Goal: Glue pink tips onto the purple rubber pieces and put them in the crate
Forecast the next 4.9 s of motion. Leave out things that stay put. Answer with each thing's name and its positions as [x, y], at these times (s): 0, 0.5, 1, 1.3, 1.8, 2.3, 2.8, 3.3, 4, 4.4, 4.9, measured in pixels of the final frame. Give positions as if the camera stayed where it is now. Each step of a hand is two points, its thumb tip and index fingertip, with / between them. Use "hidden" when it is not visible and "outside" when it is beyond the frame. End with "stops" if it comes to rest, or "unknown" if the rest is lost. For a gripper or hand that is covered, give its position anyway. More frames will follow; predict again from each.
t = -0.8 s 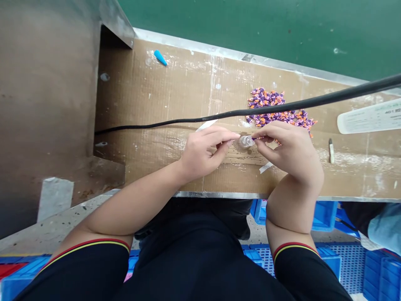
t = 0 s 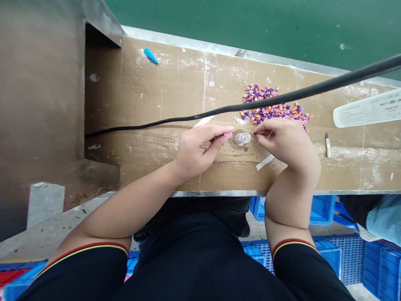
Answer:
purple rubber piece: [254, 135] [249, 134] [239, 139] [236, 140] [240, 133] [230, 135] [230, 134] [230, 134] [239, 135] [234, 149] [236, 155]
small round pink tip: [229, 135] [224, 134] [225, 129] [224, 130] [223, 128] [224, 130] [225, 131] [228, 132] [235, 132] [232, 152] [233, 160]
left hand: [229, 139]/[237, 134] [229, 136]/[229, 135] [228, 134]/[225, 123] [232, 135]/[228, 130] [225, 130]/[223, 129] [225, 135]/[222, 133] [226, 138]/[223, 133] [229, 141]/[228, 134] [232, 154]/[236, 135] [232, 154]/[232, 151] [239, 166]/[232, 158]
right hand: [261, 136]/[255, 139] [249, 136]/[249, 138] [237, 141]/[238, 142] [236, 141]/[236, 145] [239, 137]/[239, 137] [229, 139]/[229, 139] [228, 137]/[228, 139] [228, 138]/[228, 141] [237, 139]/[237, 139] [238, 148]/[234, 154] [237, 155]/[234, 160]

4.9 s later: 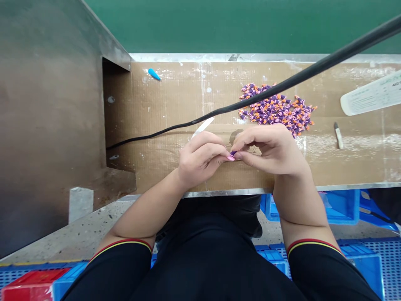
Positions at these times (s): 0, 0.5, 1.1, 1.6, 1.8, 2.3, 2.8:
purple rubber piece: [233, 153] [234, 154] [235, 155] [255, 167] [254, 174] [252, 174] hidden
small round pink tip: [231, 158] [232, 159] [235, 160] [252, 171] [252, 176] [250, 175] hidden
left hand: [237, 163]/[230, 157] [234, 157]/[230, 158] [234, 161]/[235, 164] [242, 173]/[241, 161] [240, 179]/[243, 158] [234, 169]/[241, 153] [236, 168]/[247, 154]
right hand: [234, 153]/[232, 158] [235, 154]/[233, 160] [233, 161]/[232, 158] [252, 167]/[249, 164] [258, 174]/[254, 178] [252, 177]/[248, 168] [306, 196]/[305, 196]

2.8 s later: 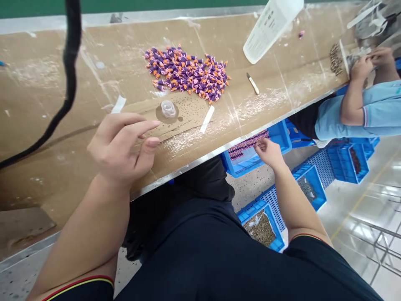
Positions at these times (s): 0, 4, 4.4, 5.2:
purple rubber piece: hidden [166, 104] [175, 94] [147, 80]
small round pink tip: hidden hidden [145, 134] [128, 118]
right hand: [254, 146]/[254, 147] [171, 104]/[168, 108] [180, 94]/[175, 100] [149, 80]/[147, 85]

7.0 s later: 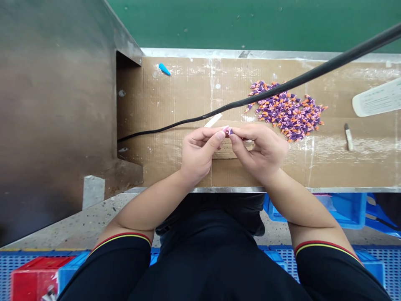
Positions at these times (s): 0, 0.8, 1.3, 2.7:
purple rubber piece: [230, 131] [235, 131] [235, 145] [272, 157]
small round pink tip: [226, 130] [232, 130] [232, 147] [268, 159]
left hand: [227, 133]/[226, 133] [233, 142]/[233, 134] [234, 153]/[231, 147] [241, 174]/[228, 154]
right hand: [231, 135]/[228, 136] [234, 138]/[231, 135] [236, 143]/[231, 147] [267, 162]/[271, 156]

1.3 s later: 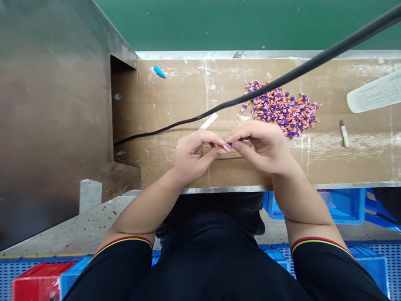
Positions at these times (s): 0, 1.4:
purple rubber piece: [229, 145] [267, 155]
small round pink tip: [227, 147] [263, 158]
left hand: [229, 153]/[226, 147] [237, 173]/[224, 154]
right hand: [230, 143]/[226, 147] [262, 161]/[266, 155]

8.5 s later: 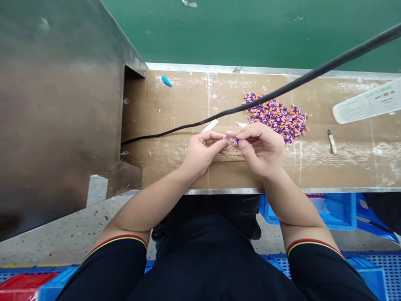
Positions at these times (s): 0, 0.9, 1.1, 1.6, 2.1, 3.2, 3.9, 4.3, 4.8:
purple rubber piece: [236, 141] [230, 142] [232, 137] [225, 136] [225, 136] [230, 133] [229, 131] [234, 139] [232, 149]
small round pink tip: [226, 138] [224, 134] [223, 132] [220, 133] [220, 133] [226, 132] [226, 130] [231, 141] [229, 153]
left hand: [234, 139]/[227, 140] [229, 134]/[227, 134] [226, 133]/[223, 134] [219, 135]/[220, 135] [220, 136]/[220, 136] [223, 140]/[225, 132] [230, 149]/[229, 129] [230, 150]/[229, 143] [233, 156]/[230, 154]
right hand: [238, 139]/[236, 141] [232, 142]/[228, 145] [234, 138]/[230, 141] [226, 140]/[223, 140] [225, 139]/[223, 140] [229, 136]/[227, 133] [230, 136]/[226, 137] [236, 138]/[230, 140] [232, 148]/[228, 152]

